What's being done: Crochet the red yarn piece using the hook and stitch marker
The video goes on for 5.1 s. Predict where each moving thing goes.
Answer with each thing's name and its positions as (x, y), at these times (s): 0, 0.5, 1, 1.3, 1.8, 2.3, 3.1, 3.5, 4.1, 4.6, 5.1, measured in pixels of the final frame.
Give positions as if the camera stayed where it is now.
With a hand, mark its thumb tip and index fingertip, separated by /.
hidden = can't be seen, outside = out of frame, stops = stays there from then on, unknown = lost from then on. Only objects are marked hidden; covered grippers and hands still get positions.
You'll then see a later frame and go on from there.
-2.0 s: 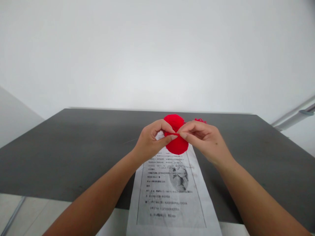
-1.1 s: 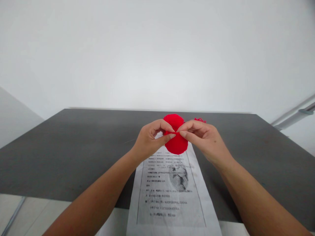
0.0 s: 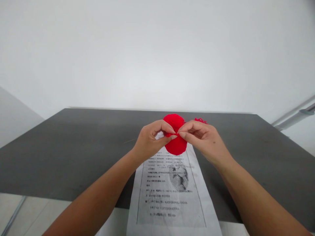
left hand: (178, 137)/(172, 138) (176, 136)/(171, 135) (176, 135)/(171, 135) (175, 133)/(170, 132) (175, 131)/(172, 131) (175, 135)/(170, 134) (178, 132)/(172, 135) (175, 130)/(170, 131) (175, 128)/(171, 129) (177, 132)/(170, 133) (176, 130)/(170, 133)

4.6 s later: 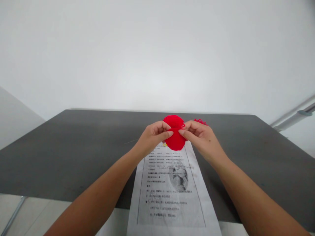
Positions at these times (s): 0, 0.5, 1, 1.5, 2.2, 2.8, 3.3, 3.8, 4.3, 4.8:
round red crocheted piece: (175, 140) (174, 142) (175, 143) (175, 144) (176, 146) (175, 147) stops
left hand: (177, 133)/(170, 133) (175, 131)/(170, 133) (177, 133)/(172, 136) (177, 134)/(170, 137) (178, 137)/(171, 139) (179, 137)/(171, 138) (178, 138)/(170, 139) stops
right hand: (178, 131)/(181, 134) (178, 132)/(182, 136) (178, 132)/(183, 138) (177, 132)/(181, 139) (177, 134)/(182, 140) (177, 135)/(180, 140) (177, 136)/(182, 141) (177, 135)/(182, 141) (177, 137)/(181, 140) (180, 133)/(178, 127)

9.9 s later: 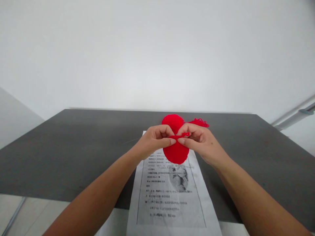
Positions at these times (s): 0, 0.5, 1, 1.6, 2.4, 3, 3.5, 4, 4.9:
round red crocheted piece: (176, 150) (176, 150) (175, 150) (175, 151) (174, 151) (176, 148) (177, 146) (176, 143) (176, 142)
left hand: (180, 143)/(171, 141) (179, 142)/(172, 141) (179, 142)/(171, 142) (178, 142)/(171, 141) (177, 142)/(171, 142) (177, 143)/(173, 140) (179, 148)/(173, 140) (178, 137)/(170, 138) (177, 134)/(171, 139)
right hand: (177, 141)/(180, 140) (177, 141)/(180, 141) (178, 138)/(180, 141) (178, 139)/(179, 141) (178, 139)/(180, 142) (179, 136)/(181, 140) (180, 136)/(182, 139) (179, 138)/(179, 133) (176, 140)/(180, 131)

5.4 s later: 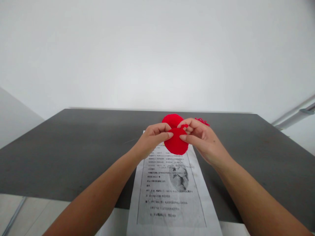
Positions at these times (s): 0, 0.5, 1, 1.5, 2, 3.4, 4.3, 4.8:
round red crocheted piece: (176, 141) (176, 141) (176, 140) (177, 134) (177, 135) (174, 134) (176, 132) (171, 131)
left hand: (175, 134)/(171, 138) (174, 134)/(170, 138) (175, 135)/(170, 138) (181, 141)/(176, 138) (180, 139)/(172, 141) (182, 142)/(170, 146) (187, 140)/(171, 146) (169, 120)/(166, 135)
right hand: (178, 137)/(180, 131) (177, 138)/(181, 129) (178, 137)/(182, 129) (179, 131)/(185, 125) (176, 126)/(183, 138) (176, 124)/(179, 137) (176, 125)/(178, 131) (175, 130)/(175, 129)

